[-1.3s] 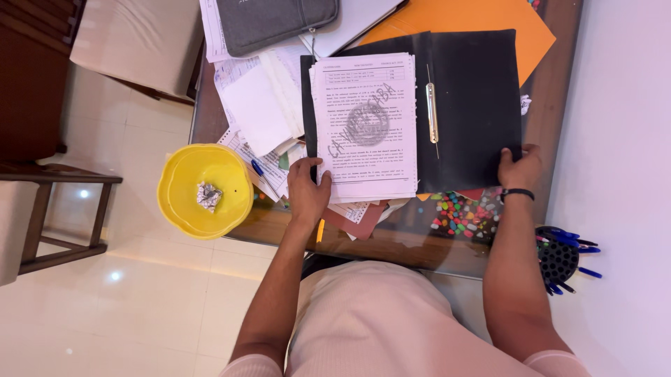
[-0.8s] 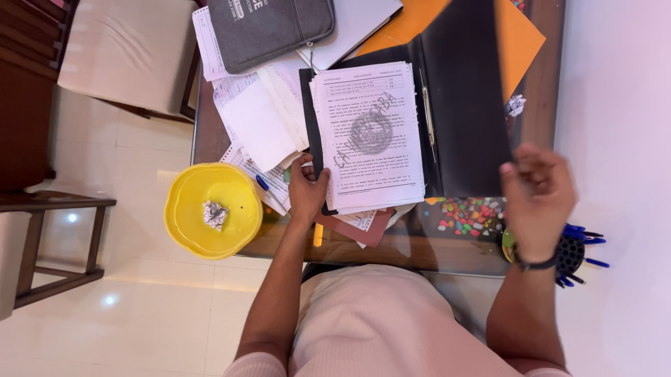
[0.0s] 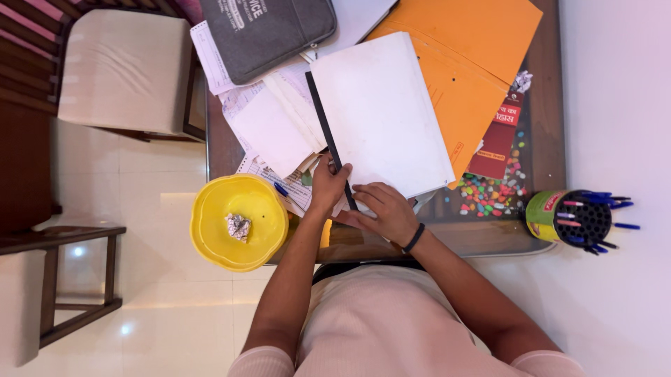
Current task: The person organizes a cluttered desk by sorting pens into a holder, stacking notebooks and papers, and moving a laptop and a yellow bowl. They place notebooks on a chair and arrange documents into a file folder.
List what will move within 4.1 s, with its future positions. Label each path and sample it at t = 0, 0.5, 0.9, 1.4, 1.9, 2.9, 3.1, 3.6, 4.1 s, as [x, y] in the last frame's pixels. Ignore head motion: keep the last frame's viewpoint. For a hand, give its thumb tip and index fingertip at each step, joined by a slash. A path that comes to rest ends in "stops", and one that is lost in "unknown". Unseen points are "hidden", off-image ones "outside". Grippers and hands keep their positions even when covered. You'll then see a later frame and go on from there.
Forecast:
white file folder with papers inside: [380, 120] [409, 136] [497, 158] [435, 246] [332, 250] [68, 31] [65, 22] [103, 15] [89, 27]
left hand: [349, 164]/[343, 153] [400, 171]/[390, 145] [417, 200]/[413, 180] [369, 299]/[369, 264] [269, 302]/[280, 266] [44, 94]/[44, 73] [38, 82]/[36, 66] [75, 63]/[71, 47] [60, 63]/[51, 49]
right hand: [354, 215]/[355, 195] [446, 193]/[445, 169] [494, 248]/[528, 239] [423, 311]/[441, 294] [335, 334]/[358, 309] [104, 125]/[113, 108] [113, 104]/[121, 87] [137, 82]/[147, 71] [130, 81]/[137, 72]

